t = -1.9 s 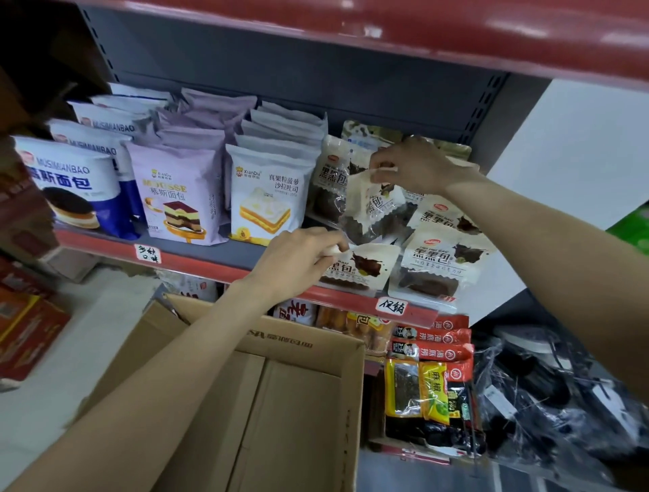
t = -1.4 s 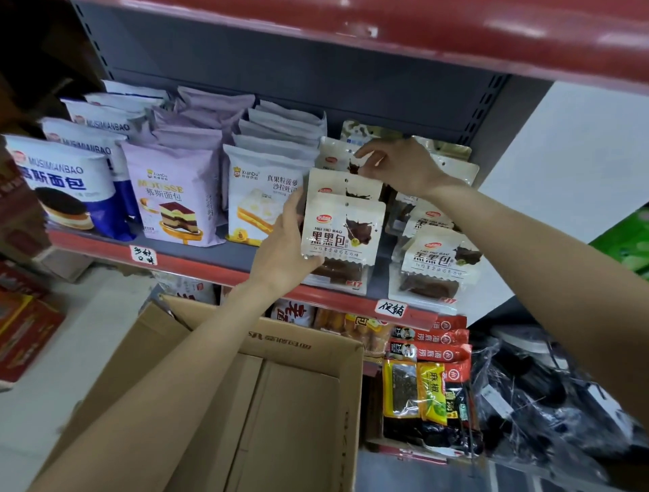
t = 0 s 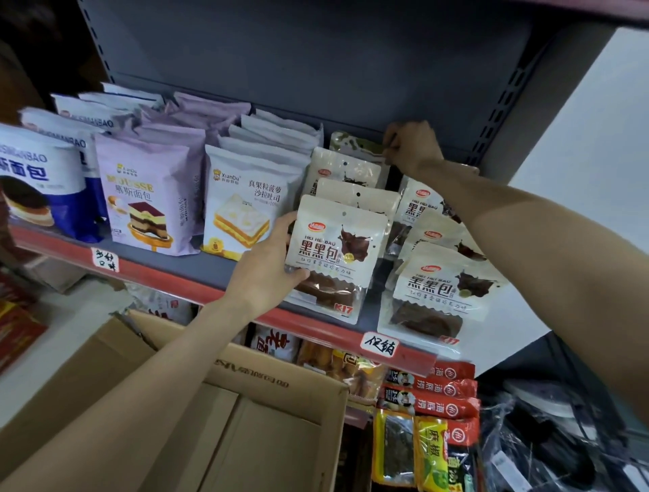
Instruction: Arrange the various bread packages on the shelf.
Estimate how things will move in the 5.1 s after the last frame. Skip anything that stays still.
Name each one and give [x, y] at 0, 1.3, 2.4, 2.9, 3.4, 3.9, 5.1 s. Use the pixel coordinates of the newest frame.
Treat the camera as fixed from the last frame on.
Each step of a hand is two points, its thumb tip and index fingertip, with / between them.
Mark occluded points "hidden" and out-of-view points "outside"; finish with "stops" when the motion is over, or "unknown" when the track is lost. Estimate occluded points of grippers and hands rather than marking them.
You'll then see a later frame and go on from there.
cream chocolate bread package: [356, 200] [357, 200] [349, 196] [346, 194] [345, 194] [343, 189] [343, 189]
cream chocolate bread package: [424, 203] [424, 203] [424, 203] [424, 203] [424, 203] [424, 203] [459, 202]
left hand: [308, 270]/[301, 212] [309, 272]/[301, 212] [301, 283]/[285, 215] [313, 296]/[299, 215] [313, 295]/[294, 211] [348, 273]/[348, 224] [442, 204]/[445, 192]
right hand: [394, 151]/[389, 146] [383, 154]/[388, 162] [344, 270]/[385, 232] [314, 287]/[366, 225] [317, 291]/[361, 227] [481, 317]/[488, 283] [474, 182]/[457, 168]

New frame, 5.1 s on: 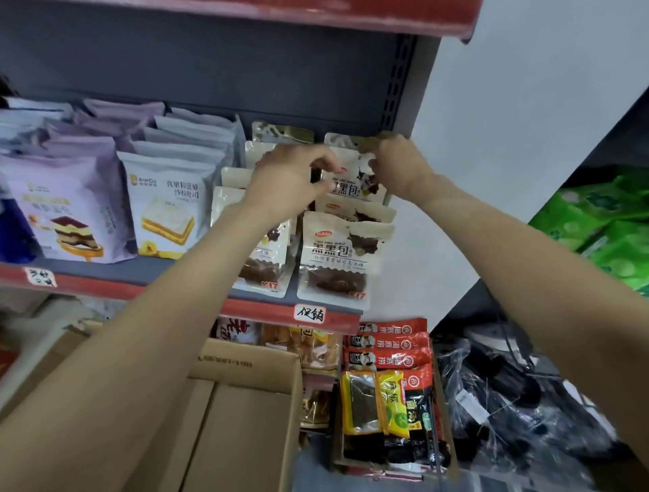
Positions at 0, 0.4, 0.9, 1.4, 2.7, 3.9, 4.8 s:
cream chocolate bread package: [260, 249] [260, 249] [260, 249] [260, 249] [260, 249] [260, 249] [262, 233]
cream chocolate bread package: [340, 260] [340, 260] [340, 260] [340, 260] [340, 260] [340, 260] [340, 244]
left hand: [336, 181]/[339, 169] [330, 177]/[331, 172] [327, 178]/[328, 175] [321, 177]/[318, 178] [323, 175]/[322, 172] [242, 280]/[192, 223] [268, 269]/[222, 219]
right hand: [378, 155]/[364, 143] [386, 152]/[372, 157] [371, 135]/[373, 146] [347, 143]/[338, 138] [369, 144]/[358, 143] [347, 290]/[385, 240] [336, 276]/[383, 228]

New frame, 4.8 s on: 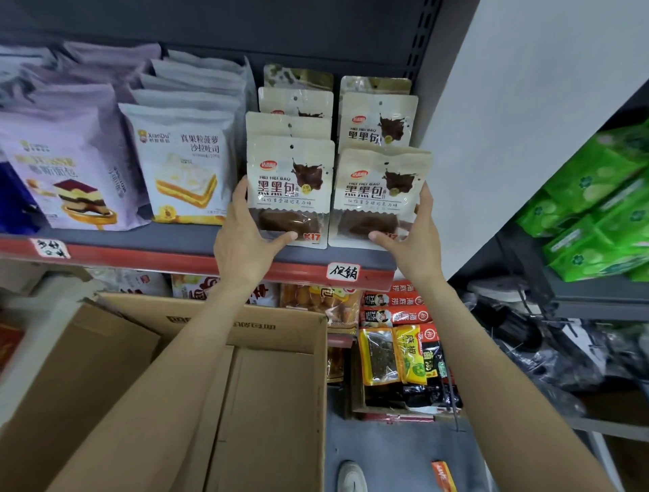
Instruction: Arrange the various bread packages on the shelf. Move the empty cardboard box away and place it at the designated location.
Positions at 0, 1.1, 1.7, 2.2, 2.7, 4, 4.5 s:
cream chocolate bread package: [289, 191] [278, 193] [280, 193] [276, 195] [276, 195] hidden hidden
empty cardboard box: [218, 406] [218, 406] [218, 406] [218, 406] [218, 406] [123, 450] outside
left hand: [296, 229]/[244, 177] [283, 236]/[232, 179] [280, 235]/[232, 178] [259, 229]/[222, 185] [189, 356]/[204, 334] outside outside
right hand: [367, 233]/[416, 180] [397, 246]/[408, 214] [396, 244]/[405, 207] [393, 250]/[424, 216] [328, 396]/[327, 366] outside outside

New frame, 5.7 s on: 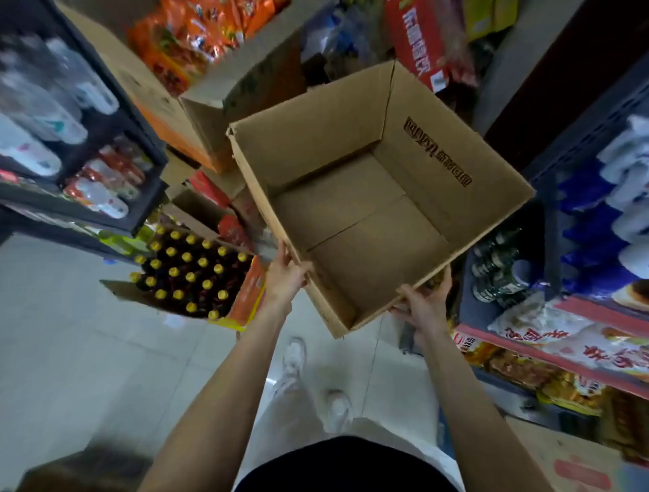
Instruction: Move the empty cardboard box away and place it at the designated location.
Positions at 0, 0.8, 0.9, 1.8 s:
empty cardboard box: [367, 203] [406, 100] [405, 88] [402, 110]
left hand: [318, 268]/[288, 238] [352, 92]/[333, 71] [360, 81]/[339, 63] [409, 100]/[399, 101]
right hand: [396, 287]/[443, 263] [409, 125]/[451, 116] [417, 110]/[457, 95] [443, 95]/[454, 87]

